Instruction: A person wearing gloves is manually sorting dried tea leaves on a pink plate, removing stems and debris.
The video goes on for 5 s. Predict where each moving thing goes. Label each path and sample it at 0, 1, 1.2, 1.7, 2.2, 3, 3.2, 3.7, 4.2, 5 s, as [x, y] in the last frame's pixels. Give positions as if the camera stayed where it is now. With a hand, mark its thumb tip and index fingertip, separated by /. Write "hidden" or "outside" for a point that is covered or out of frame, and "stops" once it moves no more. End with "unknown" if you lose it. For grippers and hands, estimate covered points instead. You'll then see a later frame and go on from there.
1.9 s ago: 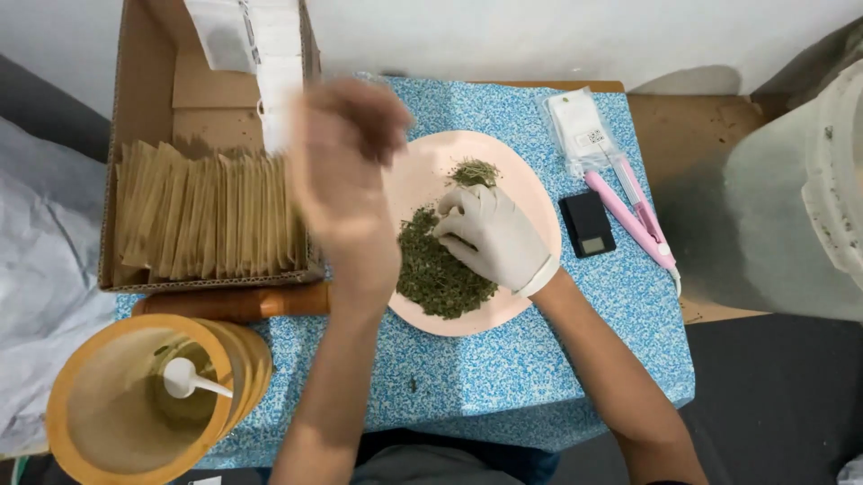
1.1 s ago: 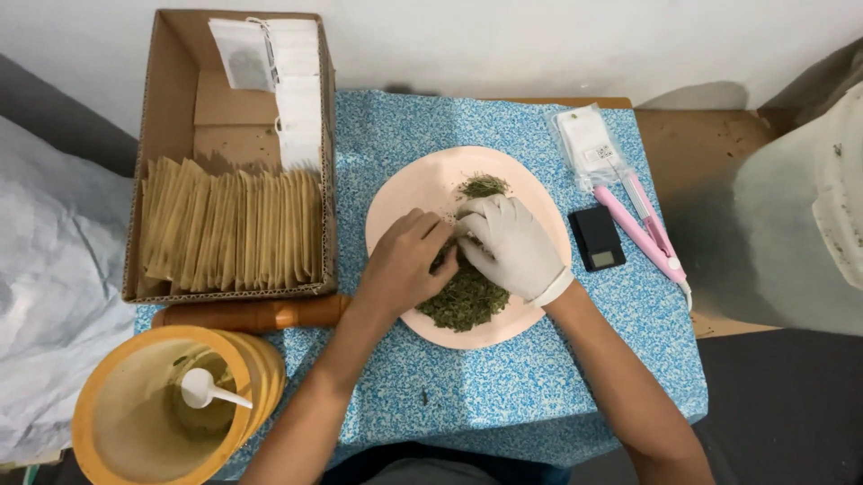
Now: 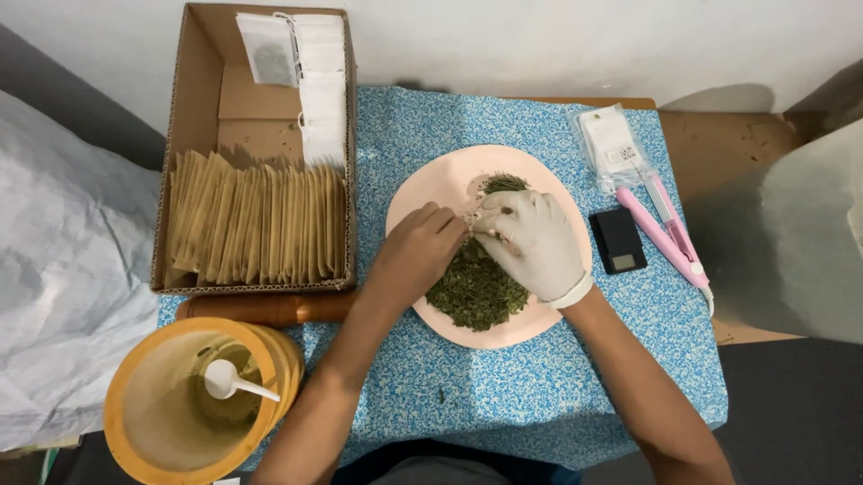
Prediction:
thin tea stem: [473, 225] [523, 184] [523, 183] hidden hidden hidden hidden hidden hidden hidden
thin tea stem: hidden hidden hidden hidden hidden hidden hidden hidden [460, 238] [522, 179]
left hand: [460, 232]/[459, 235] [447, 230]/[449, 229] [442, 228]/[445, 225] [447, 235]/[459, 226] [437, 238]/[450, 228] [424, 232]/[435, 233] [428, 234]/[431, 232] [427, 234]/[429, 233] [438, 243]/[447, 244] [452, 242]/[452, 237]
right hand: [477, 234]/[478, 228] [533, 191]/[538, 186] [531, 190]/[537, 186] [472, 228]/[465, 220] [463, 240]/[459, 232] [462, 243]/[457, 233] [464, 242]/[459, 232] [464, 241]/[457, 231] [463, 244]/[462, 239] [527, 188]/[529, 182]

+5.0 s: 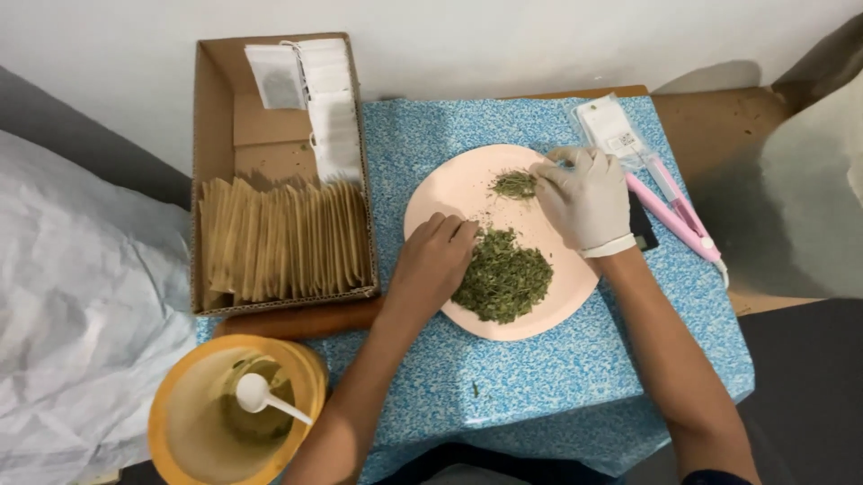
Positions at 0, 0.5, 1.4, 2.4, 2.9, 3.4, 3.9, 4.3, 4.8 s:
left hand: [472, 239]/[472, 235] [463, 240]/[461, 236] [438, 251]/[456, 235] [462, 246]/[466, 238] [464, 252]/[468, 250] [461, 245]/[462, 245] [461, 234]/[459, 240] [461, 237]/[461, 242] [461, 242]/[473, 241]
right hand: [537, 180]/[538, 174] [507, 193]/[504, 172] [463, 286]/[463, 275] [476, 268]/[476, 260] [483, 249]/[484, 241] [481, 248]/[483, 239] [477, 273]/[474, 267] [487, 272]/[480, 268] [490, 241]/[488, 230]

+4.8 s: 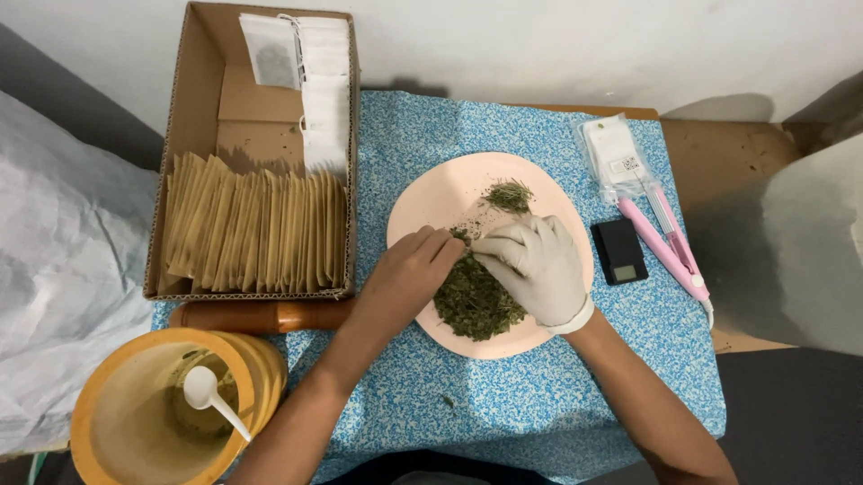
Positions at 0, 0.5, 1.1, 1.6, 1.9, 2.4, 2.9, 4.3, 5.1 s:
thin tea stem: [469, 248] [476, 239] [497, 227] [534, 187] [529, 190] hidden hidden hidden hidden
left hand: [444, 253]/[456, 254] [449, 251]/[454, 253] [454, 251]/[451, 252] [458, 260]/[459, 255] [457, 263]/[458, 256] [459, 270]/[462, 263] [463, 272]/[463, 265] [481, 282]/[479, 271] [471, 273]/[467, 272]
right hand: [475, 255]/[473, 244] [487, 243]/[483, 238] [500, 229]/[496, 228] [548, 195]/[550, 193] [540, 192]/[542, 189] [519, 222]/[534, 228] [525, 285]/[509, 267] [509, 274]/[500, 265] [492, 274]/[486, 265]

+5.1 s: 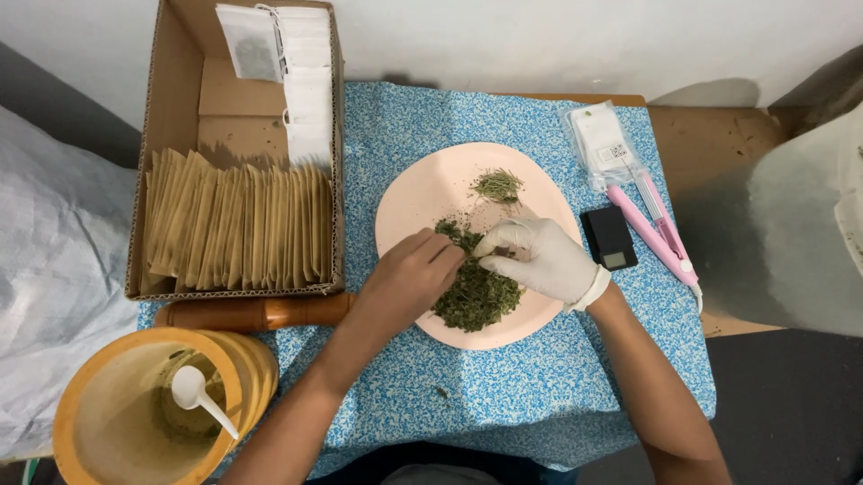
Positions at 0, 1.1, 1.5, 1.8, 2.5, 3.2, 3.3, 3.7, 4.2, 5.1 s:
thin tea stem: hidden hidden [463, 250] [463, 250] [465, 245] [510, 188] [508, 184] hidden hidden hidden
left hand: [460, 263]/[457, 262] [457, 253]/[452, 255] [462, 257]/[456, 258] [459, 255]/[454, 257] [459, 257]/[466, 247] [463, 254]/[455, 251] [465, 254]/[457, 252] [456, 252]/[450, 250] [449, 262]/[446, 257] [453, 268]/[452, 264]
right hand: [482, 264]/[475, 255] [469, 259]/[468, 240] [466, 256]/[466, 244] [468, 252]/[468, 247] [472, 246]/[469, 241] [514, 193]/[514, 191] [515, 189]/[516, 187] [525, 182]/[524, 173] [493, 243]/[494, 238] [490, 278]/[478, 268]

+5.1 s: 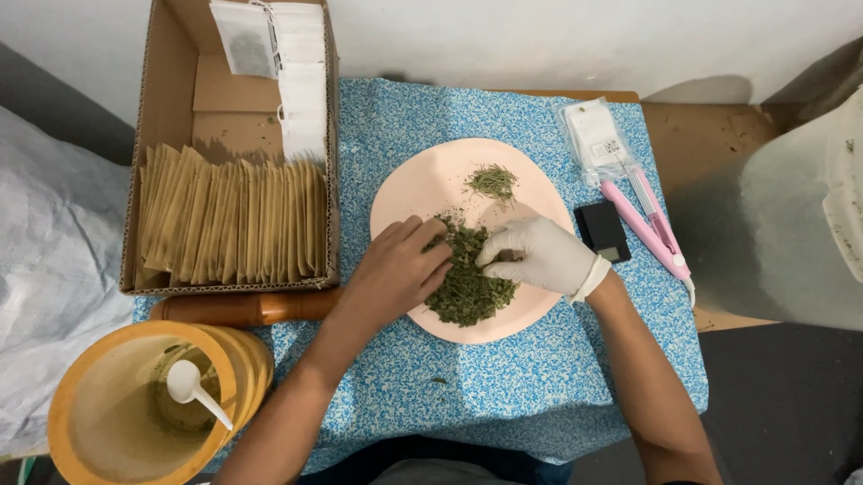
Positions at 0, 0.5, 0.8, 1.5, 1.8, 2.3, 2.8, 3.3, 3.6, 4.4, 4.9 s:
thin tea stem: hidden [463, 249] [466, 244] [460, 243] [456, 244] [459, 249] [460, 252] [462, 252] [463, 249] [466, 234] [510, 180]
left hand: [448, 262]/[447, 258] [465, 267]/[457, 256] [463, 265]/[457, 262] [450, 253]/[446, 259] [433, 253]/[430, 255] [431, 250]/[431, 248] [442, 253]/[441, 254] [455, 256]/[453, 259] [455, 255]/[453, 258] [449, 243]/[447, 249] [460, 256]/[457, 259]
right hand: [485, 273]/[473, 263] [465, 254]/[463, 242] [470, 246]/[469, 232] [464, 248]/[465, 232] [467, 250]/[464, 235] [458, 262]/[450, 240] [460, 257]/[460, 241] [463, 255]/[463, 245] [460, 253]/[463, 241] [462, 237]/[464, 214] [513, 183]/[514, 157]

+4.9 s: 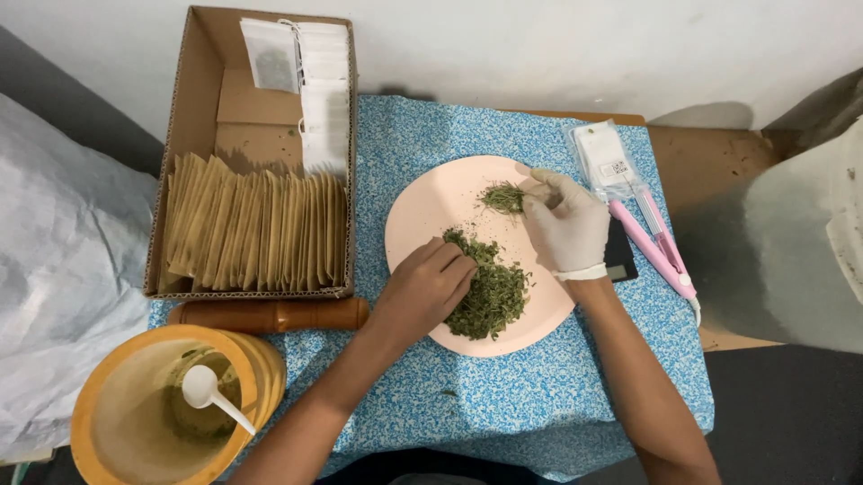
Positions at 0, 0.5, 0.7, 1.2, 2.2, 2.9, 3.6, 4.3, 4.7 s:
thin tea stem: hidden hidden [467, 250] [467, 251] [499, 218] [515, 206] hidden hidden hidden
left hand: [474, 269]/[471, 273] [467, 265]/[465, 267] [463, 262]/[460, 264] stops
right hand: [525, 200]/[527, 175] [510, 228]/[493, 221] [485, 256]/[470, 249] [478, 253]/[471, 250] [502, 224]/[498, 225] [521, 211]/[521, 207] [498, 225]/[495, 212] [479, 252]/[477, 244] [499, 224]/[504, 222]

